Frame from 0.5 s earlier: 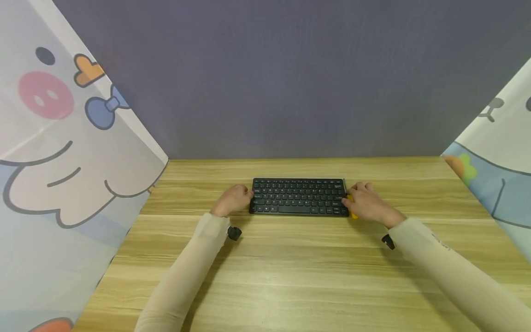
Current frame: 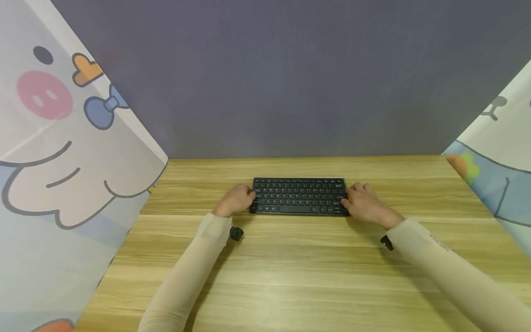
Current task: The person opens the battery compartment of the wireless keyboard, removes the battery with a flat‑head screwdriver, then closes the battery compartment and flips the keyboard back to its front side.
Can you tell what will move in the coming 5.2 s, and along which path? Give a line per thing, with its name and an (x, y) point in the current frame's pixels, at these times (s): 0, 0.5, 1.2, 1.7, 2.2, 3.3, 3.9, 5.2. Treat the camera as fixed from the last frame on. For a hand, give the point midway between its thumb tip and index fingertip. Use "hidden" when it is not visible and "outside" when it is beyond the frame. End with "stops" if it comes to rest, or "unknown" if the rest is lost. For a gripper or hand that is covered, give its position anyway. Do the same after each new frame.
black wireless keyboard: (299, 196) (299, 196) (299, 196) (299, 196) (299, 196) (298, 196) (293, 191) (280, 174)
right hand: (349, 197) (350, 196) (338, 193) (303, 199) (289, 200) (284, 199) (282, 192) (282, 173)

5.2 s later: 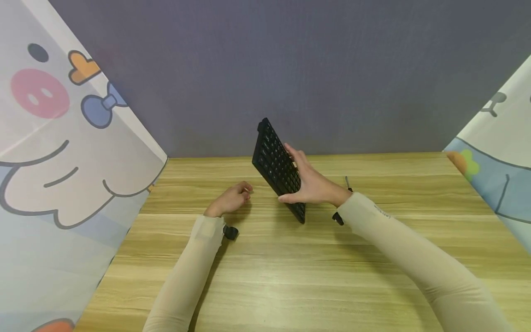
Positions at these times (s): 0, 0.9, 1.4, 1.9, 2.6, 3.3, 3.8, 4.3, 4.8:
black wireless keyboard: (280, 172) (293, 168) (296, 168) (298, 169) (302, 173) (301, 180) (300, 192) (295, 199) (295, 202)
small black battery cover: hidden hidden hidden hidden hidden (323, 138) (327, 160) (325, 173) (325, 180)
left hand: (248, 192) (274, 192) (288, 198) (289, 194) (283, 196) (277, 201) (267, 205) (261, 208) (262, 209)
right hand: (282, 171) (293, 168) (296, 167) (298, 167) (316, 159) (332, 158) (342, 183) (338, 196) (337, 200)

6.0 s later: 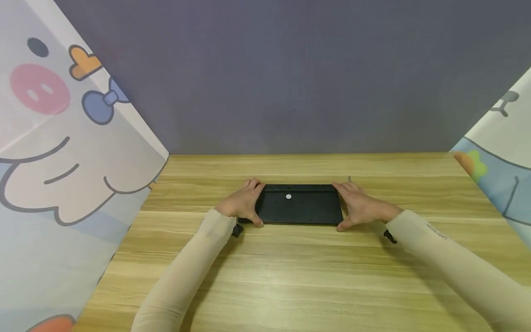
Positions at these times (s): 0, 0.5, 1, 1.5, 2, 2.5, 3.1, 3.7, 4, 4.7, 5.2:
left hand: (264, 206) (255, 202) stops
right hand: (336, 208) (334, 205) (335, 204) (336, 200) (335, 199) (330, 190) (324, 183) stops

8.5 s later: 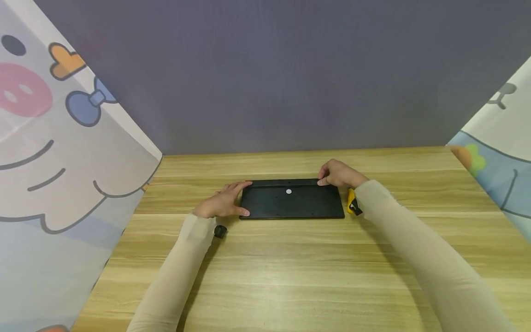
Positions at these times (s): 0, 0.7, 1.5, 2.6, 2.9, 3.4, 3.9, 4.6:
small black battery cover: (321, 181) (320, 182) (319, 181) (320, 179) (326, 172) (336, 166) (331, 171) (331, 171)
right hand: (320, 183) (320, 183) (321, 184) (323, 181) (330, 174) (341, 164) (336, 169) (337, 168)

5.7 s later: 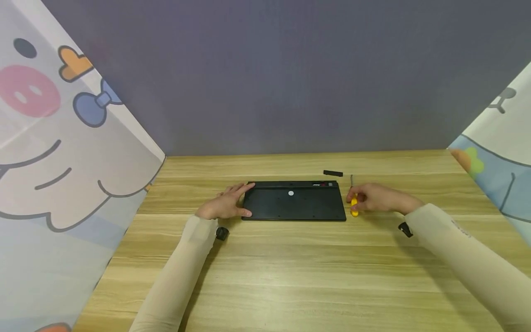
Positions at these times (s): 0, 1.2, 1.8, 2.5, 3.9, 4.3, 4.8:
yellow-handled flat-head screwdriver: (353, 197) (352, 184) (348, 173) (336, 167) (331, 168) (333, 168) (337, 168)
right hand: (353, 210) (367, 192) (360, 174) (341, 159) (332, 159) (336, 160) (342, 159)

